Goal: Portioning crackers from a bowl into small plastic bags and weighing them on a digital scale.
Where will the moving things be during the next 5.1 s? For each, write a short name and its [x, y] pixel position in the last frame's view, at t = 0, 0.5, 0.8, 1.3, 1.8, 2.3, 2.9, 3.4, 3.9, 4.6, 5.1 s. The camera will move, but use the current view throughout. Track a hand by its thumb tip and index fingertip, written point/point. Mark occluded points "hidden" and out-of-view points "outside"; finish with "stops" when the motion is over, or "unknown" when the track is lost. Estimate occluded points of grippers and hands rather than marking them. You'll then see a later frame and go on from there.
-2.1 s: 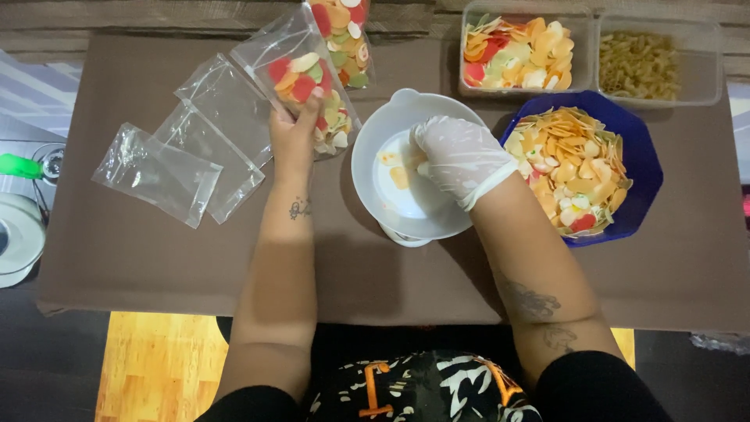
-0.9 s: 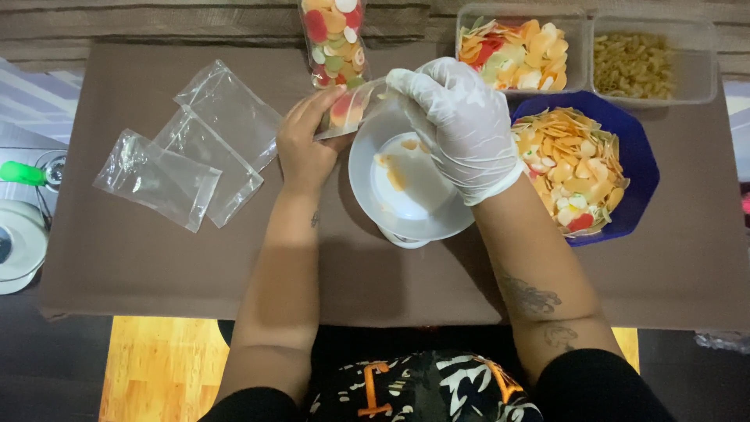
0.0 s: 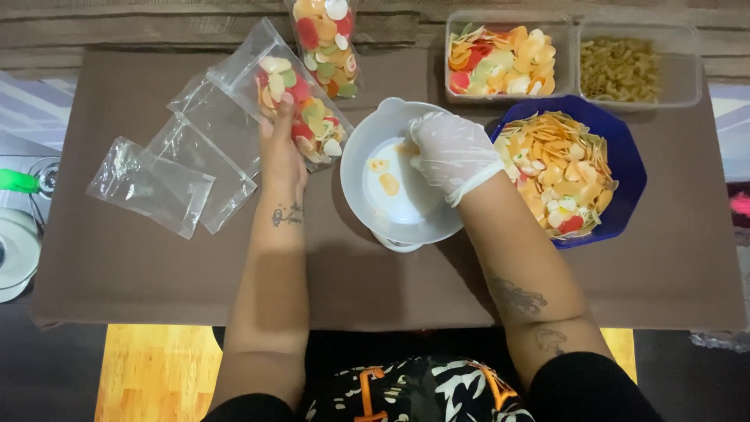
clear zip bag of colorful crackers: [287, 96] [309, 90] [342, 107] [346, 107] [293, 95] [289, 98] [338, 114] [338, 115] [283, 103] [314, 97] [312, 95]
oval orange cracker: [389, 183] [389, 183] [389, 183] [389, 183] [388, 179] [391, 178] [374, 106] hidden hidden hidden hidden
left hand: [288, 89]/[281, 86] [331, 109]/[303, 95] [351, 123]/[328, 93] [348, 122]/[329, 94] [306, 98]/[290, 95] [283, 89]/[285, 86] [350, 132]/[320, 96] [333, 151]/[319, 95] [271, 92]/[270, 97] [350, 127]/[321, 112] [340, 129]/[309, 93]
right hand: [407, 151]/[426, 141] [420, 134]/[420, 125] [390, 104]/[387, 90] [398, 101]/[390, 78] [397, 184]/[380, 165] [398, 175]/[397, 169] [397, 98]/[391, 93] [410, 103]/[405, 84] [396, 162]/[402, 151] [404, 159]/[398, 159] [402, 161]/[409, 161]

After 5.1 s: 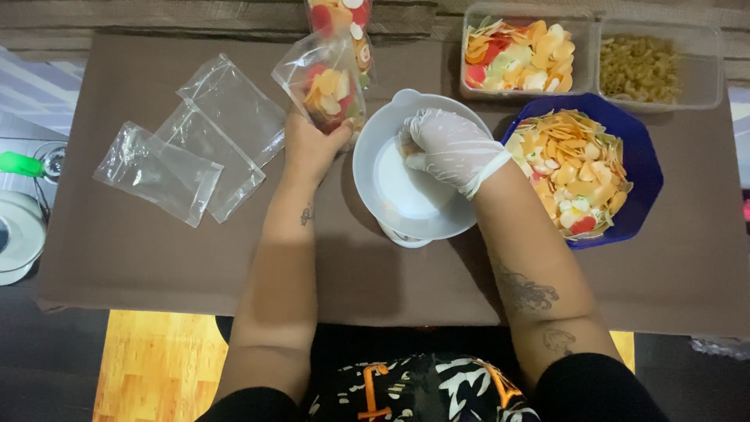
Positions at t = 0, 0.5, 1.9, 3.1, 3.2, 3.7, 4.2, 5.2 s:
clear zip bag of colorful crackers: [323, 87] [335, 86] [362, 94] [357, 88] [359, 93] [352, 93] [290, 83] [311, 96]
left hand: [351, 122]/[320, 85] [353, 124]/[320, 111] [366, 124]/[349, 80] [348, 119]/[335, 78] [347, 116]/[335, 79] [346, 110]/[325, 79] [304, 88]/[285, 72] [322, 97]/[314, 94]
right hand: [412, 157]/[418, 157] [407, 165]/[407, 155] [429, 109]/[411, 108] [402, 152]/[401, 140] [400, 131]/[396, 115] [400, 106]/[400, 87] [447, 86]/[448, 72] [636, 119]/[670, 86]

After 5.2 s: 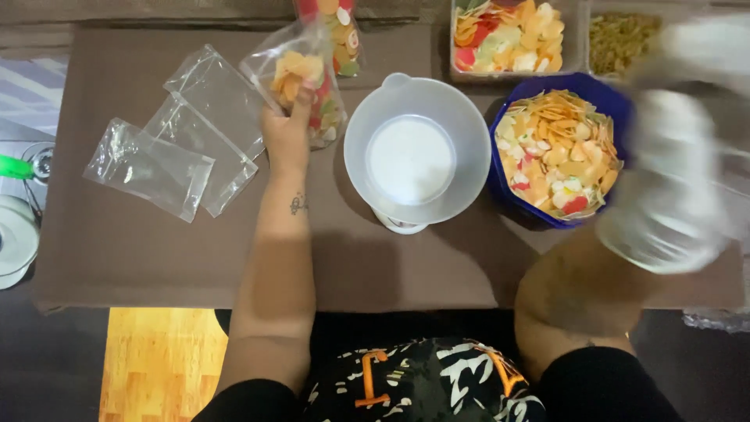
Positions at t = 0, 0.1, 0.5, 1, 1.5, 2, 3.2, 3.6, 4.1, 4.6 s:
clear zip bag of colorful crackers: [298, 82] [301, 82] [300, 74] [315, 62] [314, 58] [326, 64] [336, 66] [347, 67] [350, 59] [298, 52]
left hand: [309, 82]/[301, 79] [321, 92]/[311, 88] [334, 122]/[313, 94] [345, 109]/[317, 81] [342, 103]/[315, 82] [348, 107]/[323, 97] [348, 111]/[325, 107] [344, 111]/[331, 67] [342, 104]/[327, 65] [328, 89]/[299, 64]
right hand: [621, 88]/[654, 52] [636, 97]/[654, 59] [579, 166]/[597, 135] [536, 173]/[539, 143] [606, 139]/[594, 112] [587, 164]/[562, 132] [581, 147]/[583, 140] [442, 47]/[442, 33] [453, 37]/outside [565, 147]/[589, 88]

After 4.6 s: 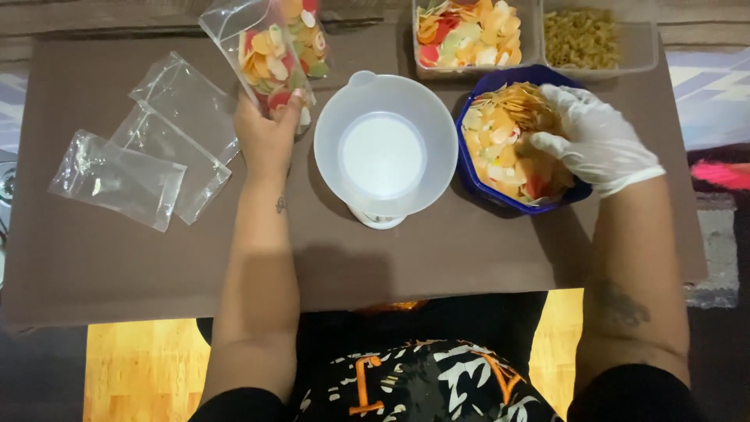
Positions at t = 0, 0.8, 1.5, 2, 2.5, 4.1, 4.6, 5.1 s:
clear zip bag of colorful crackers: [264, 59] [272, 64] [276, 66] [279, 68] [280, 67] [307, 57] [300, 56] [214, 53]
pinch of bright orange crackers: hidden hidden hidden [539, 128] [520, 134] hidden [304, 26] [173, 16]
left hand: [296, 94]/[265, 71] [301, 98]/[275, 93] [305, 100]/[278, 96] [306, 100]/[279, 101] [306, 100]/[280, 91] [314, 102]/[288, 63] [306, 105]/[285, 62] [229, 70]/[242, 72]
right hand: [526, 139]/[545, 83] [547, 149]/[532, 144] [520, 134]/[535, 133] [545, 136]/[538, 118] [535, 146]/[521, 123] unknown

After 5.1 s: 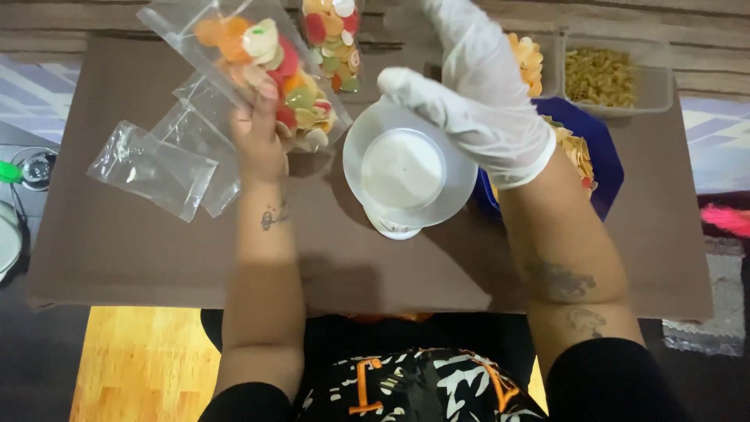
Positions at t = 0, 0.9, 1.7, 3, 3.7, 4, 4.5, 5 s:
clear zip bag of colorful crackers: [258, 70] [393, 212] [431, 243] [449, 247] [466, 257] [456, 252] [457, 257] [453, 270]
left hand: [270, 86]/[280, 88] [410, 212]/[400, 188] [448, 257]/[433, 233] [436, 244]/[439, 230] [442, 264]/[452, 249] [421, 258]/[428, 249] [430, 264]/[439, 245] [421, 274]/[434, 259]
right hand: [378, 71]/outside [459, 189]/[445, 178] [474, 231]/[473, 224] [458, 235]/[466, 227] [466, 245]/[474, 236] [490, 249]/[489, 223] [467, 246]/[474, 225] [492, 268]/[485, 235]

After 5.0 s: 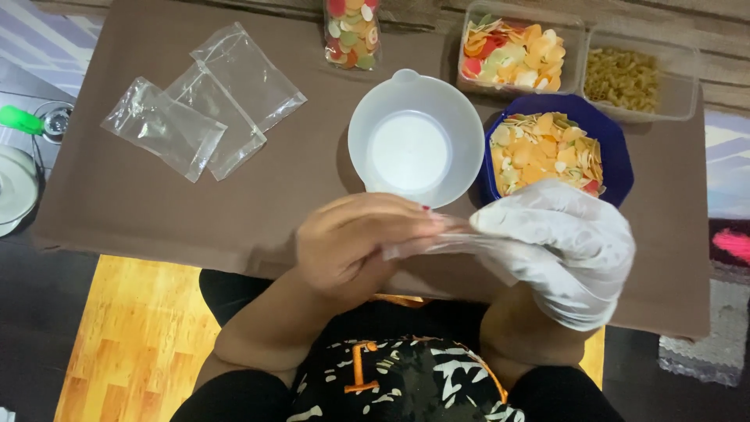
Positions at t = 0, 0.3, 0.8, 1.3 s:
clear zip bag of colorful crackers: [455, 244] [457, 247] [244, 20] [290, 9]
left hand: [422, 244]/[437, 230] [436, 301]/[437, 224] [246, 41]/[231, 20] [292, 15]/outside
right hand: [494, 247]/[491, 214] [531, 237]/[543, 225] [569, 173]/[572, 131] [557, 157]/[571, 136]

